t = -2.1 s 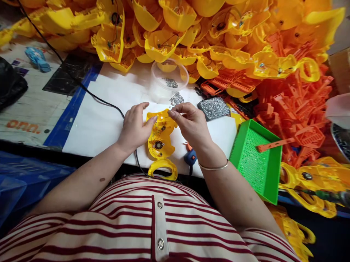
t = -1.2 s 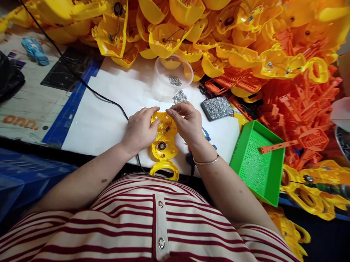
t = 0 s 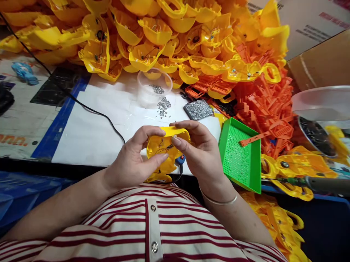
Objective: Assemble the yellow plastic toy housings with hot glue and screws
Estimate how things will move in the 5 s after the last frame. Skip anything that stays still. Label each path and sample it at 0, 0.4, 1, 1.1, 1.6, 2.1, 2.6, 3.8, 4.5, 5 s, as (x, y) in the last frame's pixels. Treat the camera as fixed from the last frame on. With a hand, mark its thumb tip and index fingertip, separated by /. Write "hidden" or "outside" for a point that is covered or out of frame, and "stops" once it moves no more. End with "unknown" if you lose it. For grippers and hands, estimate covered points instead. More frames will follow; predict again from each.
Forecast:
yellow plastic toy housing: (164, 151) (172, 159) (177, 162) (180, 165) (190, 178) (189, 174) (187, 172) (180, 162) (177, 162) (179, 160)
left hand: (160, 150)/(164, 135) (166, 158)/(170, 153) (172, 164)/(178, 142) (173, 168)/(184, 147) (174, 185)/(197, 162) (191, 189)/(202, 153) (192, 185)/(195, 154) (183, 160)/(178, 142) (196, 168)/(188, 147) (193, 162)/(184, 144)
right hand: (170, 138)/(178, 127) (178, 154)/(185, 142) (186, 167)/(187, 146) (190, 171)/(190, 149) (206, 191)/(203, 166) (198, 191)/(207, 159) (200, 178)/(202, 183) (200, 166)/(194, 165) (194, 177)/(179, 169) (227, 160)/(214, 152)

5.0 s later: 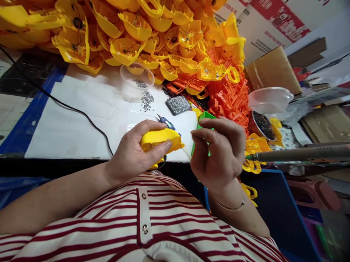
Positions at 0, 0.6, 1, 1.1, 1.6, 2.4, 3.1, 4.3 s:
yellow plastic toy housing: (161, 143) (154, 142) (157, 157) (156, 155) (133, 139) (131, 141) (134, 133) (142, 118)
left hand: (171, 143)/(165, 130) (163, 125)/(155, 118) (165, 146)/(158, 133) (162, 138)/(155, 126) (99, 89)/(115, 101) (120, 106)/(126, 111) (125, 111)/(117, 106) (138, 131)/(135, 123)
right hand: (196, 138)/(186, 131) (162, 140)/(168, 115) (163, 147)/(162, 130) (172, 148)/(165, 125) (145, 152)/(143, 139) (135, 137)/(131, 128) (145, 144)/(149, 125) (149, 144)/(148, 136)

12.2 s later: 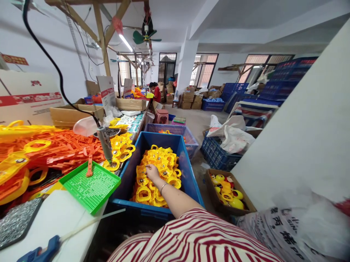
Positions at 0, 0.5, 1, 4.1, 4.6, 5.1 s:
blue hot glue gun: (39, 254) (39, 254) (35, 261) hidden hidden hidden

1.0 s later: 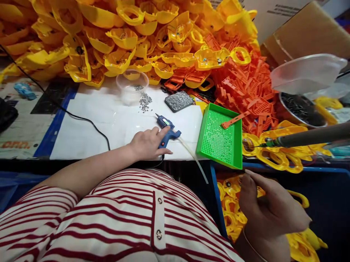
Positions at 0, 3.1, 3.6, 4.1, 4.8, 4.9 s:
yellow plastic toy housing: hidden outside outside (109, 100) (139, 127) (139, 128)
blue hot glue gun: (167, 131) (96, 96) stops
left hand: (164, 149)/(164, 128) outside unknown
right hand: (238, 174)/(238, 168) (94, 146)/(102, 147) (114, 145)/(116, 146) (117, 153)/(123, 109) (144, 116)/(141, 118) (142, 118)/(140, 119)

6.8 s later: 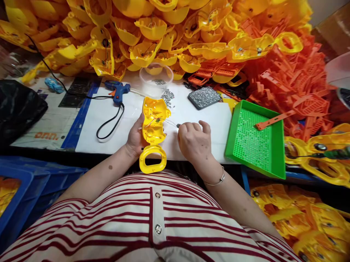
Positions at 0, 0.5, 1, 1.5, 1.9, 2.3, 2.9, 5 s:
yellow plastic toy housing: (154, 130) (155, 130) (155, 130) (156, 130) (155, 130) (155, 129) (153, 130) (187, 136)
small round wired speaker: (179, 126) (175, 131) (174, 120) (154, 133) (152, 133) (153, 132) (150, 133) hidden
left hand: (144, 109)/(158, 115) (146, 110)/(161, 116) (144, 112)/(161, 114) (146, 114)/(162, 110) (145, 115)/(159, 110) (147, 116)/(159, 110) (143, 114)/(157, 109) (175, 127)/(160, 135)
right hand: (182, 129)/(177, 132) (179, 131)/(173, 133) (180, 115)/(175, 118) (154, 132)/(155, 130) (153, 131)/(153, 129) (152, 133)/(154, 131) (153, 141)/(149, 133) unknown

